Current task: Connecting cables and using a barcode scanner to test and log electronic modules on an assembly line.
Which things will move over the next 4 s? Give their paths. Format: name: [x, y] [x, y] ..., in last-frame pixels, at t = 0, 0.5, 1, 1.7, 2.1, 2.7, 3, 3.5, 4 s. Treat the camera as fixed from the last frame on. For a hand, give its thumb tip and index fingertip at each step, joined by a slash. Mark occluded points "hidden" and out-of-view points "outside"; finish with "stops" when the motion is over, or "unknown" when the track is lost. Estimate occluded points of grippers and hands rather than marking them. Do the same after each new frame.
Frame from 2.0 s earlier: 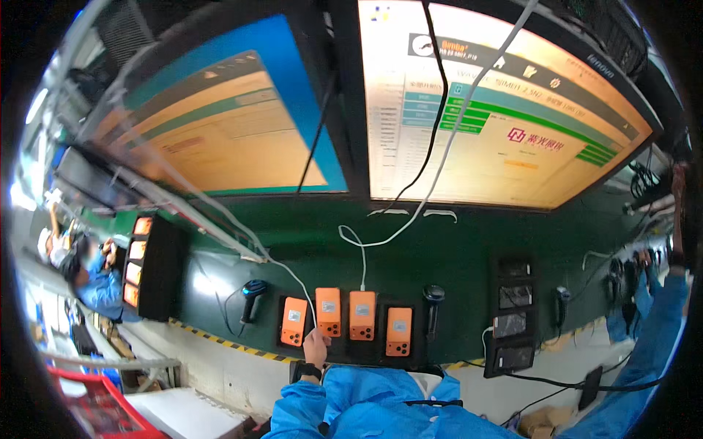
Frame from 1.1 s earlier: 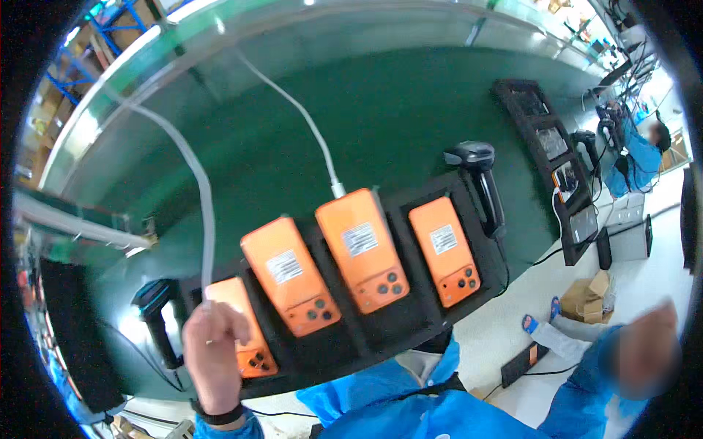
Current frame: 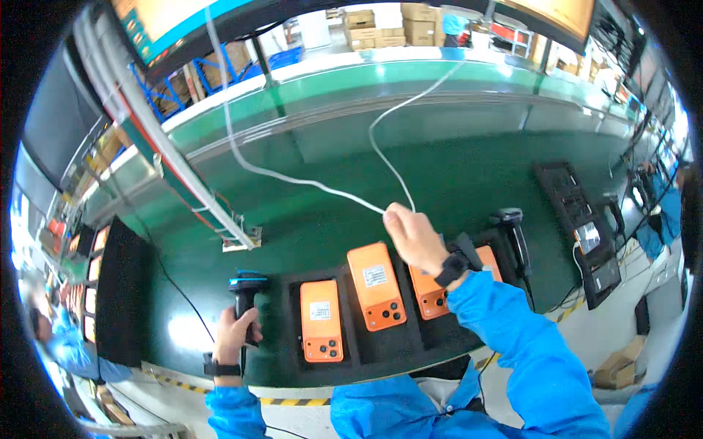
white USB cable: [255, 169] [218, 160] [246, 133] [212, 81] [239, 111] [290, 122] [287, 137] [301, 115] [301, 115]
blue and black barcode scanner: [245, 299] [351, 306] [338, 304] [235, 302] stops
orange smartphone: [376, 285] [376, 285] [376, 285] [370, 299] [384, 305] [386, 314] [393, 316] [382, 287] [335, 222]
orange smartphone: [428, 292] [428, 292] [428, 292] [428, 292] [428, 292] [428, 292] [428, 292] [423, 271] [415, 269]
left hand: [253, 311]/[251, 314] [361, 325]/[361, 323] [342, 324]/[340, 312] [352, 298]/[336, 268] [379, 301]/[376, 283] [380, 308]/[375, 289] [385, 309]/[379, 291] [365, 260]/[359, 248] [363, 267]/[358, 255]
right hand: [388, 214]/[394, 222] [367, 248]/[374, 241] [368, 261]/[376, 250] [364, 265]/[385, 247] [385, 263]/[381, 266] [379, 286]/[389, 282] [383, 294]/[387, 288] [414, 227]/[428, 229] [401, 227]/[409, 236]

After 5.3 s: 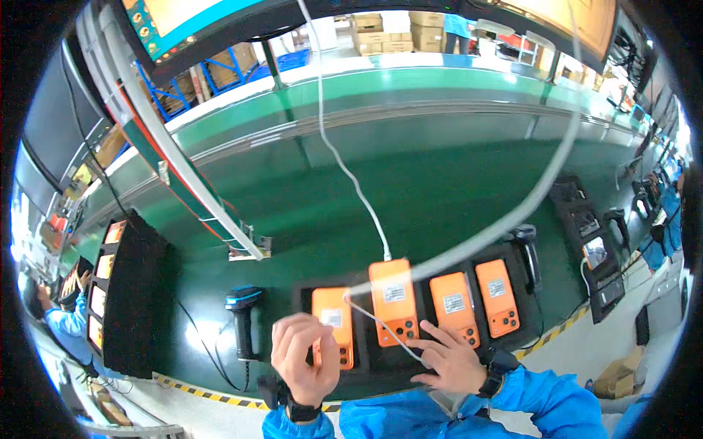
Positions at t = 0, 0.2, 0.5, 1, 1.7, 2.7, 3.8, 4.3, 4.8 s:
white USB cable: [527, 209] [517, 196] [398, 129] [472, 208] [484, 163] [450, 167] [616, 114] [581, 133] [551, 118]
black foam tray of phones: [423, 313] [409, 269] [400, 234] [406, 230] stops
black foam tray of phones: [104, 283] [104, 283] [104, 283] [107, 283] [116, 279] [147, 404] [438, 296] [413, 322] [419, 330]
orange smartphone: [115, 232] [115, 232] [115, 232] [115, 232] [110, 234] [99, 349] [476, 301] [495, 296] [498, 294]
left hand: [326, 332]/[326, 329] [300, 360]/[300, 356] [226, 381]/[221, 375] [107, 363]/[108, 363] [125, 337]/[129, 334] outside [289, 368]/[296, 363] [297, 349]/[288, 333] [360, 264]/[352, 253]
right hand: [415, 379]/[428, 363] [410, 329]/[424, 311] [418, 273]/[418, 248] [427, 317]/[431, 310] [429, 309]/[436, 308] [402, 315]/[416, 296] [516, 340]/[529, 321] [523, 314]/[535, 309] [542, 263]/[520, 265]

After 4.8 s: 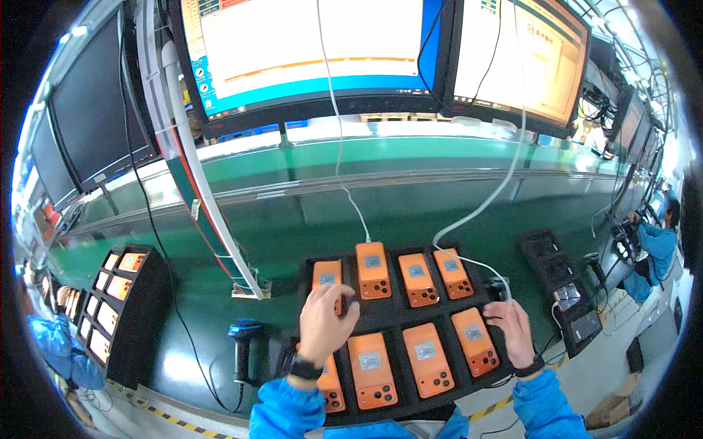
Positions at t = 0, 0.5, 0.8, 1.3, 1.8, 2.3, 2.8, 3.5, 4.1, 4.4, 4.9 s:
white USB cable: [339, 132] [339, 132] [339, 132] [258, 139] [323, 151] [319, 140] [296, 116] [310, 133] [302, 122] [289, 129] [251, 161]
white USB cable: [500, 189] [480, 180] [504, 155] stops
blue and black barcode scanner: [243, 344] [243, 344] [243, 344] [243, 344] [243, 344] [243, 344] [251, 315] [346, 291] [245, 329] stops
orange smartphone: [372, 270] [372, 270] [371, 270] [366, 276] [372, 280] [371, 281] [365, 282] [365, 277] [366, 284] stops
left hand: [352, 306]/[346, 297] [367, 309]/[362, 299] [367, 308]/[362, 299] [364, 301]/[350, 284] [365, 295]/[359, 287] [279, 317]/[268, 298] [264, 332]/[262, 332] [350, 315]/[345, 318] [254, 342]/[239, 334] [331, 311]/[317, 283] [365, 286]/[359, 276]
right hand: [508, 305]/[490, 309] [456, 257]/[470, 243] [366, 250]/[373, 240] [358, 236]/[364, 243] [386, 219]/[386, 229] [381, 255]/[396, 260] [381, 266]/[387, 268] [381, 265]/[384, 267] [381, 259]/[391, 265] [380, 258]/[392, 264] [381, 251]/[373, 255]

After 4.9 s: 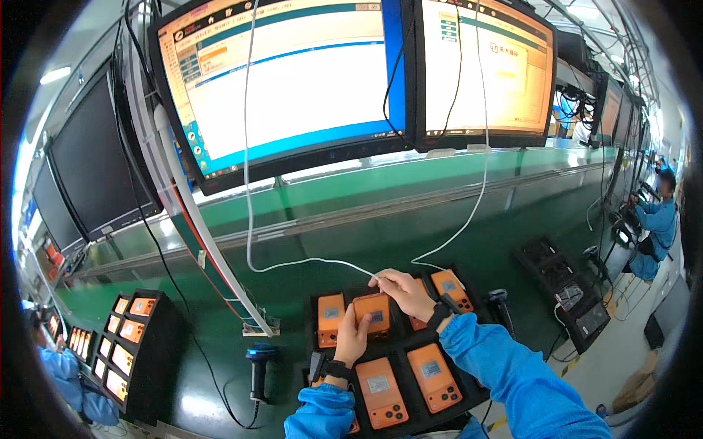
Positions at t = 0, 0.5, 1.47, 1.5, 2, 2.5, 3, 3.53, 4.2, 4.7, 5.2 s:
white USB cable: [249, 214] [254, 212] [331, 214] stops
white USB cable: [485, 170] [485, 170] [485, 170] [485, 170] [485, 170] [485, 170] [485, 170] [485, 170] [485, 170] [468, 217] [485, 273]
black barcode scanner: [501, 307] [501, 307] [501, 307] [501, 307] [501, 307] [503, 313] [506, 343] [518, 311] [510, 293] stops
left hand: [369, 314]/[363, 305] [371, 316]/[365, 308] [372, 322]/[365, 312] [373, 324]/[369, 316] [382, 336]/[382, 332] [375, 337]/[375, 334] [376, 336]/[375, 334] [425, 348]/[424, 342] [466, 350]/[452, 339] [478, 355]/[455, 339] [486, 357]/[472, 327]
right hand: [380, 281]/[374, 285] [371, 296]/[371, 291] [375, 276]/[377, 266] [377, 279]/[377, 269] [506, 308]/[515, 287] [501, 314]/[497, 319] [515, 356]/[505, 364] [517, 326]/[514, 334] [467, 290]/[468, 281] [464, 283]/[466, 279] [484, 310]/[482, 308]

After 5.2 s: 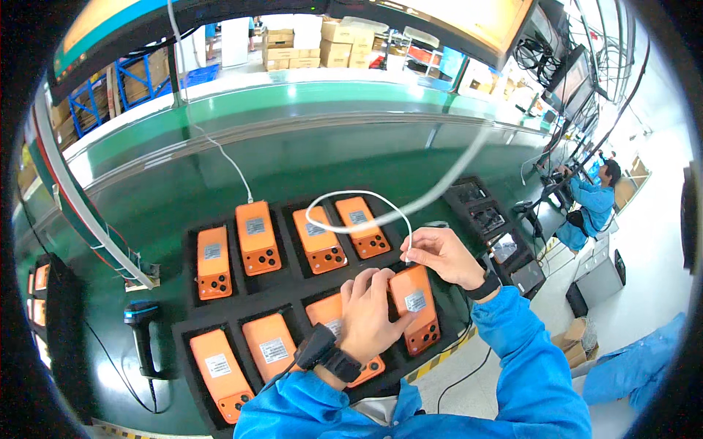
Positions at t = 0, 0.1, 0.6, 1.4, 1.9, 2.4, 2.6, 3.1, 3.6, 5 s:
white USB cable: [423, 201] [367, 164] [361, 134] [346, 141] [362, 128] stops
orange smartphone: [415, 308] [419, 309] [421, 311] [413, 310] [393, 281] [401, 271] stops
left hand: [411, 313]/[392, 275] [413, 316]/[397, 278] [415, 321]/[403, 282] [407, 315]/[390, 274] [286, 296]/[284, 290] [270, 293]/[264, 298] [274, 292]/[267, 296] [286, 296]/[276, 300] [284, 295]/[274, 296] [283, 294]/[273, 293]
right hand: [408, 254]/[403, 250] [409, 257]/[406, 254] [412, 267]/[407, 263] [401, 278]/[400, 248] [387, 302]/[395, 283] [425, 352]/[431, 339] [404, 329]/[410, 310] [321, 204]/[326, 202] [281, 241]/[286, 236] [291, 290]/[296, 286]

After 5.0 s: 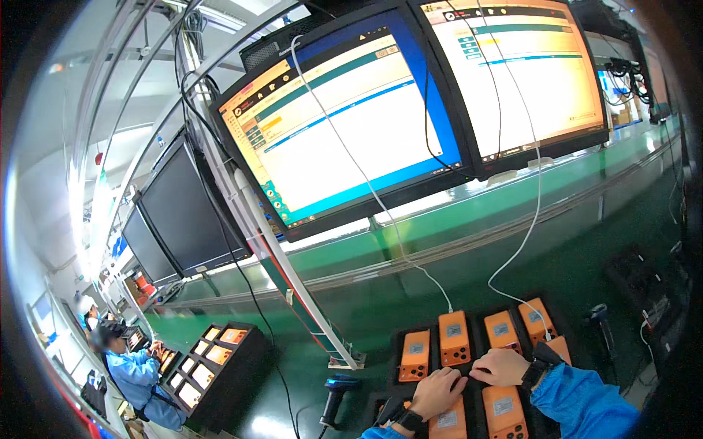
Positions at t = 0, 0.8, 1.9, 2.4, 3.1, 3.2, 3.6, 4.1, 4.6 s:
left hand: [465, 380]/[457, 379] [464, 381]/[456, 380] [439, 383]/[433, 379] [459, 379]/[453, 380] [467, 379]/[458, 377] stops
right hand: [472, 376]/[477, 374] [471, 376]/[477, 373] [459, 376]/[468, 373] [466, 376]/[472, 373] [466, 364]/[467, 349] [465, 361]/[467, 342] [454, 345]/[462, 320] [443, 339]/[456, 311] [441, 340]/[457, 312]

